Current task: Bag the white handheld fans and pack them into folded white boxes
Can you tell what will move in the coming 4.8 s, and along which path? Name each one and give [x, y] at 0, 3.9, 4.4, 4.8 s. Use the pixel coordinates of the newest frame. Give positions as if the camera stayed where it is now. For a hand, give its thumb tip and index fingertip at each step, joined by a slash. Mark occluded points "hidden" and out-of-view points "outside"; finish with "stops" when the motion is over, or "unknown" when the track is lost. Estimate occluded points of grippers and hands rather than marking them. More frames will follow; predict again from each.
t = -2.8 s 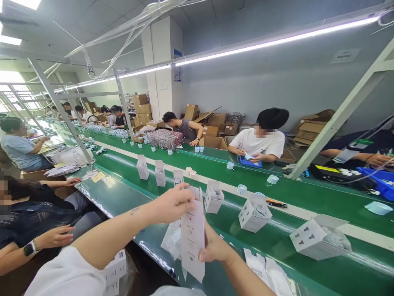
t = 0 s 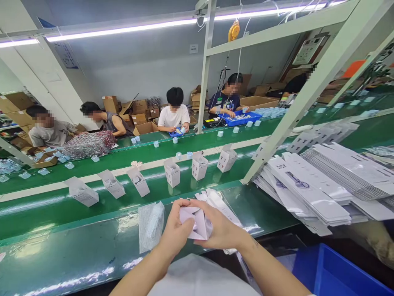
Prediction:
white fan box: [220, 209] hidden hidden [153, 222]

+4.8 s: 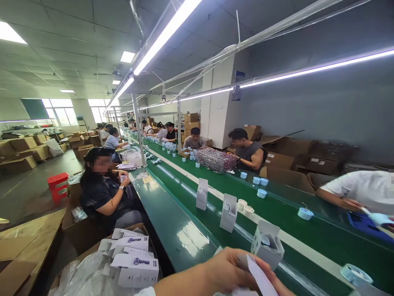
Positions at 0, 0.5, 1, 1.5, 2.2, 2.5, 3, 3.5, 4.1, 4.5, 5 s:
white fan box: [262, 280] [257, 293] [265, 293] outside outside outside hidden hidden hidden hidden hidden
left hand: [263, 278]/[265, 265] [241, 242]/[255, 246] [262, 267]/[263, 255] outside/[286, 293] [278, 268]/outside outside unknown

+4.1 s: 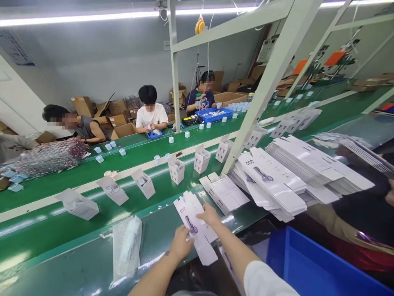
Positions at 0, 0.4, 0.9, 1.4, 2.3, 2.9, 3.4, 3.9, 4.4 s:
white fan box: [196, 226] [173, 254] [151, 267] outside outside [132, 261] [122, 241] [94, 242] [87, 287]
left hand: [191, 241]/[193, 231] [172, 219]/[167, 207] [157, 230]/[153, 225] [150, 256]/[157, 256] outside/[139, 294] [108, 247]/[135, 201] [119, 225]/[135, 204] [111, 226]/[114, 219] [99, 274]/[100, 237]
right hand: [198, 217]/[201, 212] [183, 235]/[191, 232] [171, 243]/[180, 245] outside/[150, 237] unknown

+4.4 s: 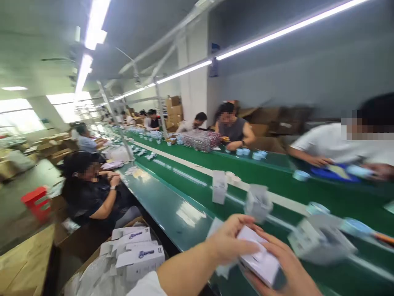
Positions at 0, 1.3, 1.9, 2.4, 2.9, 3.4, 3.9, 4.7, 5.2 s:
white fan box: [259, 255] outside outside outside outside stops
left hand: [263, 256]/[252, 224] outside/[367, 288] outside outside outside outside outside outside outside

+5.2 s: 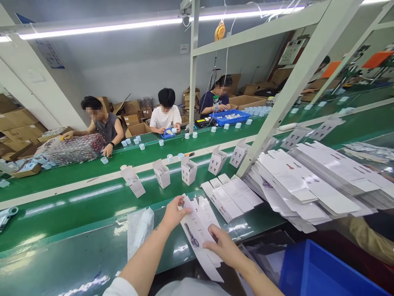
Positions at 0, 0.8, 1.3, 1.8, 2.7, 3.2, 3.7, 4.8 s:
white fan box: [200, 237] [174, 276] [152, 269] [139, 260] [154, 242] [187, 227] [238, 195] [251, 189]
left hand: [190, 211]/[185, 199] [166, 250]/[167, 248] [158, 227]/[160, 210] [147, 232]/[153, 207] [164, 233]/[159, 219] [158, 203]/[168, 207] [235, 191]/[222, 178] [232, 187]/[228, 184]
right hand: [205, 242]/[215, 240] [198, 279]/[169, 213] [179, 262]/[159, 216] [164, 255]/[164, 237] [169, 254]/[162, 217] [184, 251]/[189, 210] [243, 208]/[248, 207] [261, 196]/[267, 199]

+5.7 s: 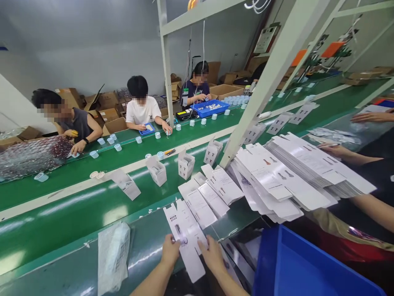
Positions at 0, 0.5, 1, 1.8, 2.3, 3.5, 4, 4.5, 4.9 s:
white fan box: [187, 237] [175, 242] [166, 249] [152, 262] [137, 268] [141, 267] [141, 283] [156, 258] [184, 222]
left hand: [183, 239]/[180, 239] [167, 226]/[163, 210] [131, 254]/[129, 260] [101, 277]/[108, 242] outside/[91, 264] outside/[107, 273] outside/[108, 284] [143, 290]/[145, 252] [176, 213]/[182, 198]
right hand: [202, 240]/[207, 239] [179, 265]/[179, 268] unknown

